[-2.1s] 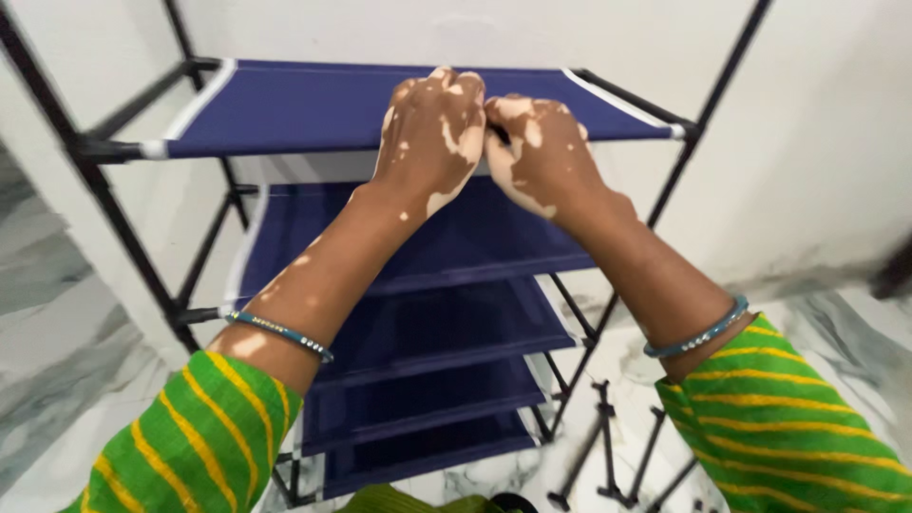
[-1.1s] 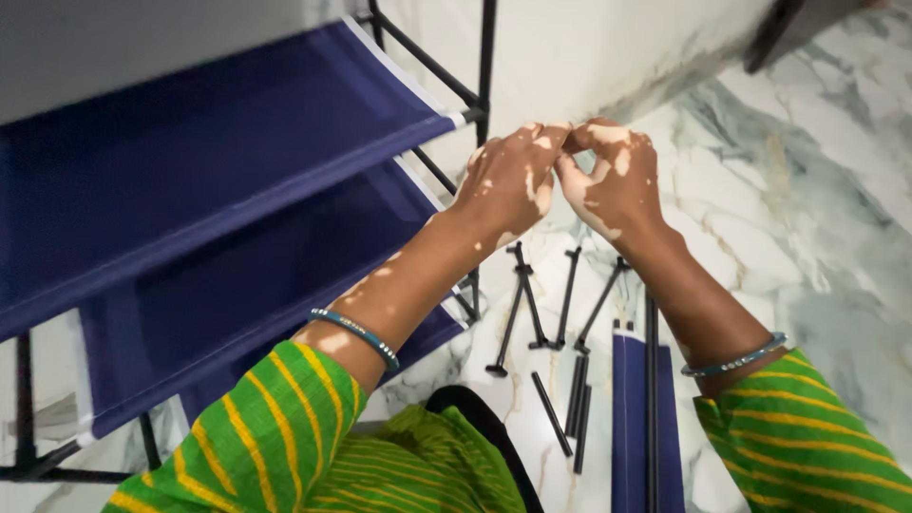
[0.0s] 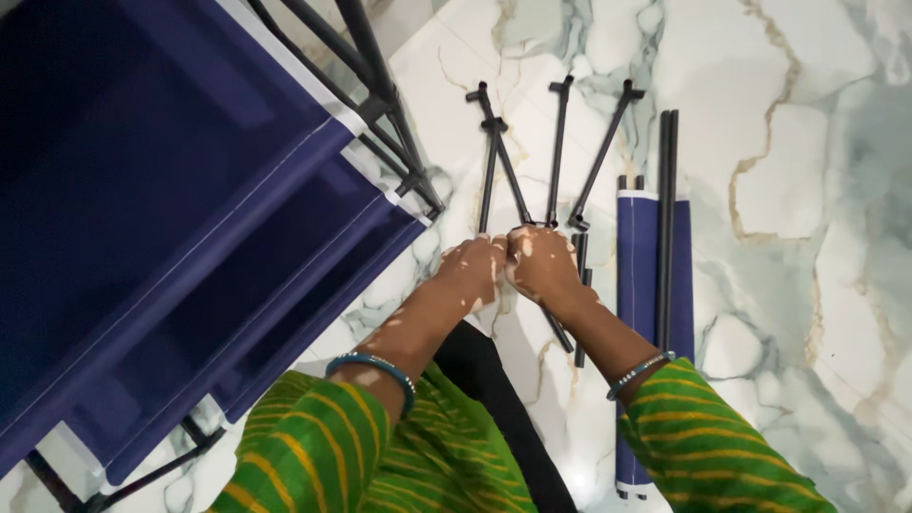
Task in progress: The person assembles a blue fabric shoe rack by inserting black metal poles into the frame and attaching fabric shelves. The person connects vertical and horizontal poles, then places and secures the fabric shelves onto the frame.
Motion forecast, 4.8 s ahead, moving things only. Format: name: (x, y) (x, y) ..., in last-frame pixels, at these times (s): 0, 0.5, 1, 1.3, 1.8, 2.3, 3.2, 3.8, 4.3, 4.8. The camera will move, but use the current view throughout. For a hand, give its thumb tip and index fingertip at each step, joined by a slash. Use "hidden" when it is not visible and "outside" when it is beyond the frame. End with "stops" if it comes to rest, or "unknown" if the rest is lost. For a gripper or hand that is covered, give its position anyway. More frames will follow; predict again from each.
short black pole: (551, 319) (542, 292) (549, 296) (542, 273) (535, 199) (571, 136) hidden hidden hidden hidden
left hand: (492, 278)/(506, 243) (494, 292)/(500, 268) (493, 288)/(510, 265) (486, 278)/(506, 251) (502, 217)/(508, 151) (554, 176)/(533, 61) unknown
right hand: (513, 255)/(514, 258) (528, 281)/(539, 263) (544, 287)/(547, 257) (529, 250)/(537, 228) (529, 159)/(528, 99) (572, 10)/outside unknown

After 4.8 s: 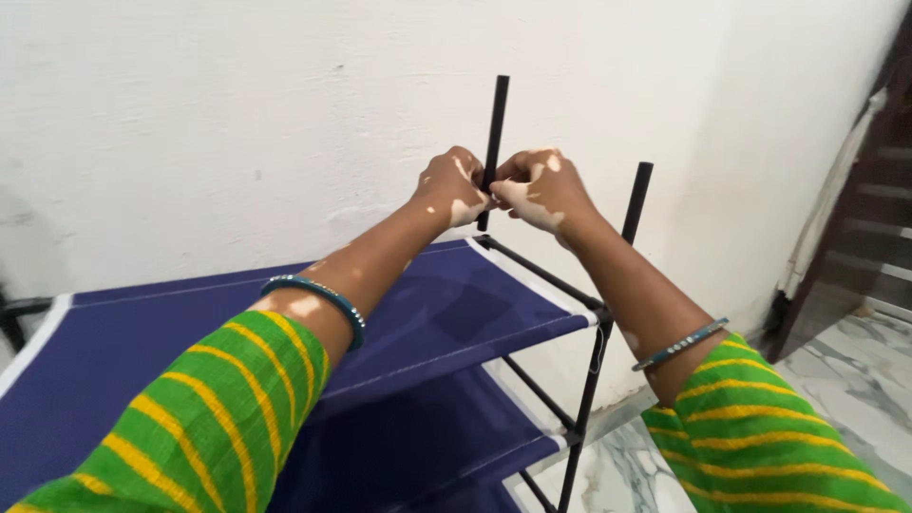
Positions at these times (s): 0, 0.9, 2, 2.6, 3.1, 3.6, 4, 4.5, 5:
short black pole: (493, 152) (529, 133) (519, 177) (517, 184) stops
left hand: (493, 200)/(477, 195) (535, 181)/(521, 179) (522, 205)/(508, 187) (517, 208)/(510, 201) (516, 207)/(508, 195) (517, 207)/(509, 200) (517, 207)/(508, 200) (516, 208)/(508, 207) (517, 211)/(511, 209)
right hand: (498, 185)/(496, 185) (605, 84)/(595, 89) (529, 209)/(518, 206) (518, 216)/(513, 211) (520, 213)/(516, 208) (522, 212)/(517, 208) (522, 216)/(517, 210) (522, 218)/(518, 214) (529, 186)/(526, 176)

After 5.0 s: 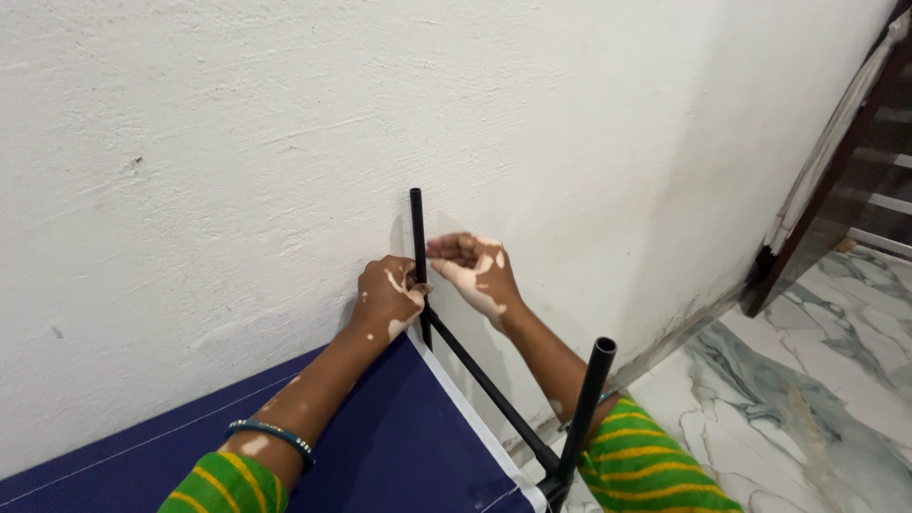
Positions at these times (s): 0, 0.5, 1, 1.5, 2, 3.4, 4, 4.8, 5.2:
short black pole: (419, 245) (411, 253) (410, 253) (417, 252) (408, 251) (417, 267) (406, 255) (405, 268) (408, 267)
left hand: (427, 287)/(421, 283) (426, 281)/(412, 282) (421, 280)/(418, 279) (416, 288)/(417, 285) (427, 274)/(408, 271) (417, 303)/(414, 307) (412, 270)/(406, 240) (429, 262)/(415, 279) (436, 267)/(429, 280)
right hand: (435, 262)/(432, 245) (405, 247)/(411, 233) (402, 250)/(415, 239) (408, 248)/(424, 241) (401, 238)/(403, 228) (410, 263)/(419, 246) (394, 222)/(388, 209) (381, 221)/(378, 216) (386, 224)/(386, 214)

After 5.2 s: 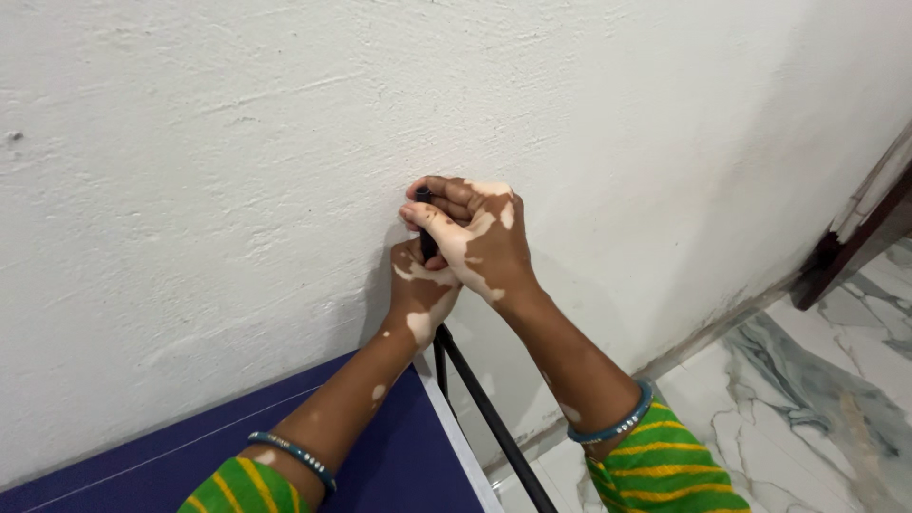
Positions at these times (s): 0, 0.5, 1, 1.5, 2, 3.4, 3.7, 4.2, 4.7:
short black pole: (430, 254) (427, 255) (358, 286) stops
left hand: (465, 257)/(456, 273) (460, 250)/(442, 266) (405, 279)/(370, 245) (214, 488)/(208, 444) (353, 510)/(351, 483) unknown
right hand: (411, 207)/(411, 194) (407, 212)/(409, 187) (512, 276)/(494, 254) (564, 352)/(570, 297) (558, 349)/(554, 339) outside unknown

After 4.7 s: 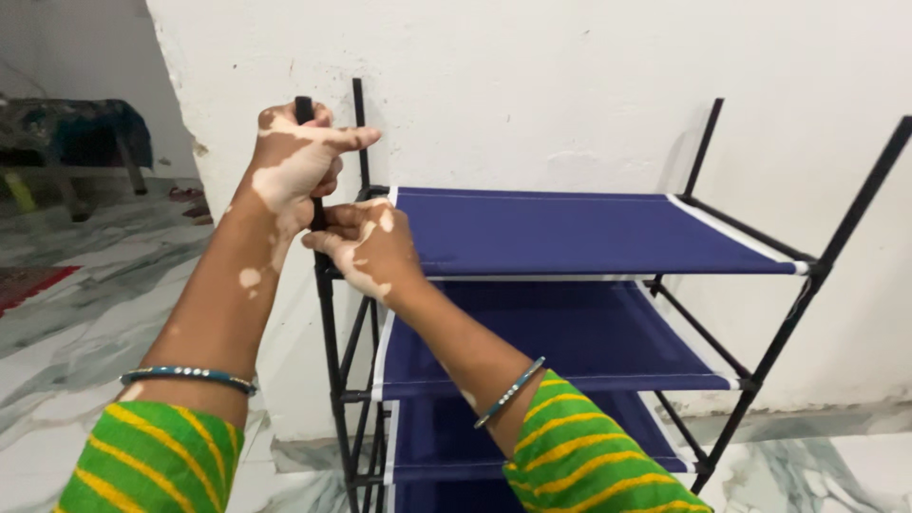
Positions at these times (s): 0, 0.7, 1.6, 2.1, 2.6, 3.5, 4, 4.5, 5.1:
left hand: (371, 128)/(313, 130) (374, 130)/(320, 124) (360, 86)/(365, 86) (391, 109)/(378, 96) (406, 94)/(388, 104) (407, 112)/(390, 113) (405, 109)/(394, 121) outside/(342, 7) (605, 204)/(586, 222)
right hand: (309, 241)/(317, 225) (319, 234)/(331, 220) (428, 128)/(424, 135) (397, 144)/(398, 134) (389, 144)/(393, 138) (404, 153)/(404, 154) (446, 212)/(447, 213) (452, 194)/(474, 197) (565, 264)/(592, 217)

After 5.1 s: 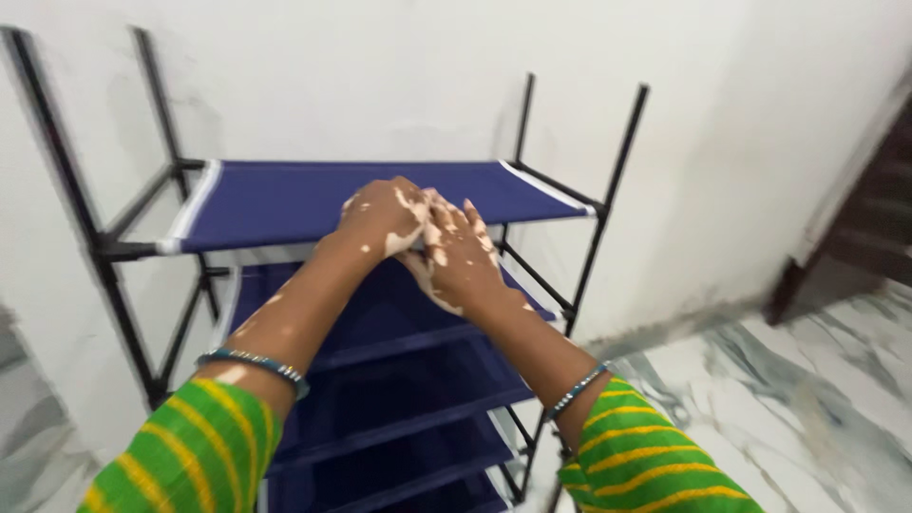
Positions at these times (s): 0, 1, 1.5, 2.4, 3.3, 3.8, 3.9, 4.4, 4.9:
left hand: (429, 191)/(417, 209) (188, 207)/(166, 188) (182, 206)/(178, 201) (237, 224)/(170, 217) (564, 382)/(565, 364) outside outside outside outside
right hand: (398, 252)/(421, 204) (592, 192)/(595, 189) (596, 185)/(597, 183) (566, 236)/(577, 229) (659, 369)/(650, 360) outside outside outside outside

